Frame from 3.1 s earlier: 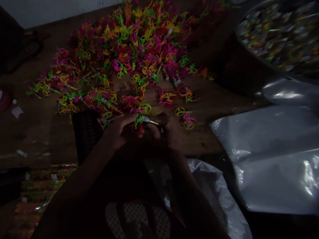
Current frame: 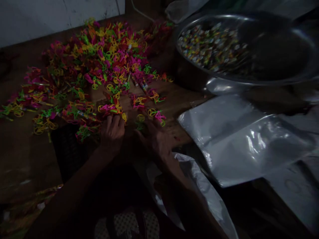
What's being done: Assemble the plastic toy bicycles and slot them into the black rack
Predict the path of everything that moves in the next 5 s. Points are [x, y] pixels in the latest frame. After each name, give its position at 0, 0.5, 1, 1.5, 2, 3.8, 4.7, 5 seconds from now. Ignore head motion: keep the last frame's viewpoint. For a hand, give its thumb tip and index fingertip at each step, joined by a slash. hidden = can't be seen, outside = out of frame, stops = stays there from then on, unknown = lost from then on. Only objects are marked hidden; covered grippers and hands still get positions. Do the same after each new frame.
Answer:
orange toy bicycle: [116, 114] [109, 108] [109, 119] [113, 131] [116, 137] [92, 127] stops
green toy bicycle with yellow wheels: [141, 122] [141, 122] [141, 122] [141, 122] [141, 122] [141, 122] [123, 115] [122, 116]
wrapped candy stick: hidden hidden [137, 83] [122, 124] [124, 134] [109, 131] hidden hidden
left hand: [122, 125]/[122, 123] [109, 109]/[109, 110] [111, 114]/[112, 116] [112, 124]/[116, 124] [119, 133]/[119, 133] [86, 119]/[86, 111] [127, 115]/[123, 115] [125, 115]/[122, 117]
right hand: [137, 127]/[140, 119] [153, 91]/[149, 92] [136, 86]/[138, 85] [120, 125]/[120, 124] [122, 136]/[120, 138] [136, 131]/[136, 124] [150, 85]/[146, 87] [145, 77]/[148, 80]

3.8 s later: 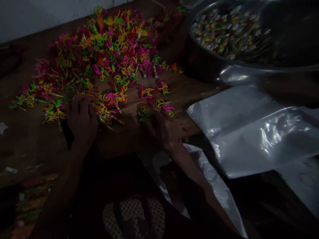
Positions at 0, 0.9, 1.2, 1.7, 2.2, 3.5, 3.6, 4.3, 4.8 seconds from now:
green toy bicycle with yellow wheels: [144, 114] [130, 104] [129, 105] [132, 108] [135, 113] [92, 87] hidden hidden hidden
pink toy bicycle with yellow wheels: hidden hidden hidden hidden hidden [113, 96] [113, 96] [113, 96] [120, 96]
yellow toy bicycle with green wheels: hidden hidden hidden hidden hidden hidden hidden [127, 91] [130, 102]
left hand: [94, 107]/[95, 99] [135, 103]/[131, 104] [134, 103]/[130, 106] [132, 109]/[134, 110] [133, 115]/[138, 114] [91, 93]/[91, 102] [86, 98]/[84, 99] [120, 116]/[123, 113] [134, 94]/[127, 97]
right hand: [143, 120]/[143, 114] [159, 74]/[155, 76] [154, 66]/[156, 70] [140, 108]/[140, 107] [143, 115]/[143, 114] [145, 104]/[140, 105] [138, 102]/[134, 102] [134, 93]/[137, 100] [141, 100]/[139, 105]

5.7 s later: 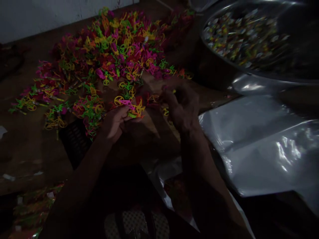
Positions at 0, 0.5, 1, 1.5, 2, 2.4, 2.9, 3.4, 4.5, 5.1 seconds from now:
pink toy bicycle with yellow wheels: [127, 104] [136, 100] [145, 112] [154, 123] stops
yellow toy bicycle with green wheels: [138, 110] [143, 106] [144, 116] [181, 110] [158, 114] [143, 116] [144, 117] [141, 120] [144, 119] [142, 131]
left hand: [128, 104]/[134, 104] [136, 101]/[136, 107] [142, 111]/[141, 104] [136, 115]/[138, 112] [158, 119]/[154, 117] [143, 113]/[142, 116] [148, 118]/[143, 117] [144, 122]/[141, 122] [149, 121]/[142, 119] [145, 130]/[145, 126]
right hand: [162, 90]/[163, 96] [148, 111]/[145, 111] [152, 111]/[152, 116] [186, 104]/[192, 117] [167, 110]/[163, 116] [149, 119]/[151, 120] [150, 121]/[151, 124] [148, 128]/[149, 128] [144, 125]/[143, 126] [153, 130]/[141, 126]

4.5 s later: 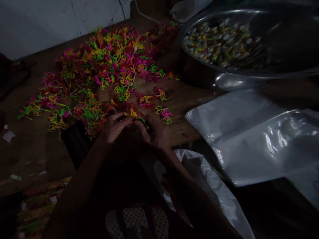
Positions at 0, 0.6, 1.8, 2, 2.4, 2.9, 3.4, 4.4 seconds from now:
yellow toy bicycle with green wheels: [136, 117] [134, 127] [137, 131] [139, 133] [141, 135] [141, 137] hidden hidden
wrapped candy stick: hidden [145, 123] [150, 128] [150, 129] [154, 133] [153, 135] hidden hidden
left hand: [138, 118]/[135, 117] [135, 126]/[137, 123] [138, 129]/[138, 126] [141, 131]/[141, 130] [144, 133]/[143, 134] [143, 137]/[142, 138] [86, 107]/[87, 98] [135, 110]/[131, 110]
right hand: [136, 122]/[136, 123] [141, 125]/[132, 123] [143, 129]/[146, 126] [146, 131]/[146, 128] [147, 136]/[148, 131] [147, 139]/[143, 136] [144, 126]/[139, 124] [136, 112]/[135, 111]

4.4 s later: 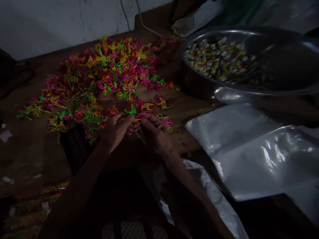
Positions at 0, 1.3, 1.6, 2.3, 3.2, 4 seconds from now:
green toy bicycle with pink wheels: [133, 114] [120, 112] [112, 113] [118, 120] [135, 132] [137, 135]
wrapped candy stick: hidden hidden [140, 77] [132, 105] [143, 131] [145, 134]
left hand: [137, 117]/[133, 117] [126, 111]/[123, 114] [117, 110]/[117, 115] [122, 119]/[124, 122] [137, 134]/[139, 135] [142, 138]/[142, 137]
right hand: [138, 119]/[137, 118] [171, 88]/[172, 89] [144, 84]/[140, 83] [130, 102]/[131, 104] [143, 131]/[140, 127] [147, 134]/[143, 131]

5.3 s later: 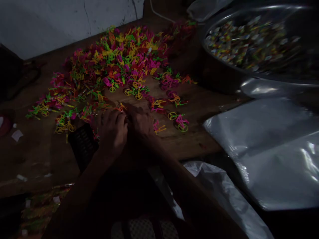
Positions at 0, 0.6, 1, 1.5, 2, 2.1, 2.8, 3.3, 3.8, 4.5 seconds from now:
black plastic rack: [84, 145] [84, 145] [84, 145] [78, 156] [102, 153] [106, 151] [110, 152] [116, 154] [117, 151] [117, 147]
orange toy bicycle: [121, 108] [135, 118] [133, 135] [123, 146] [102, 119] [106, 113] [106, 133] [106, 145] [97, 152] [96, 153]
wrapped candy stick: hidden [143, 124] [139, 135] [125, 128] [112, 121] [109, 120] [104, 138] [103, 148] [94, 156] [93, 158]
left hand: [123, 123]/[127, 116] [120, 114]/[124, 113] [133, 126]/[133, 126] [92, 143]/[94, 136] [105, 168]/[105, 160] [111, 167]/[110, 160] [91, 155]/[95, 149] [96, 161]/[96, 156] [99, 160]/[95, 155] [98, 159]/[95, 157]
right hand: [124, 116]/[124, 109] [145, 127]/[142, 127] [143, 141]/[136, 135] [121, 153]/[113, 151] [99, 131]/[101, 128] [104, 126]/[106, 123] [100, 145]/[108, 146] [98, 155]/[105, 157] [91, 159]/[95, 160] [90, 160]/[95, 160]

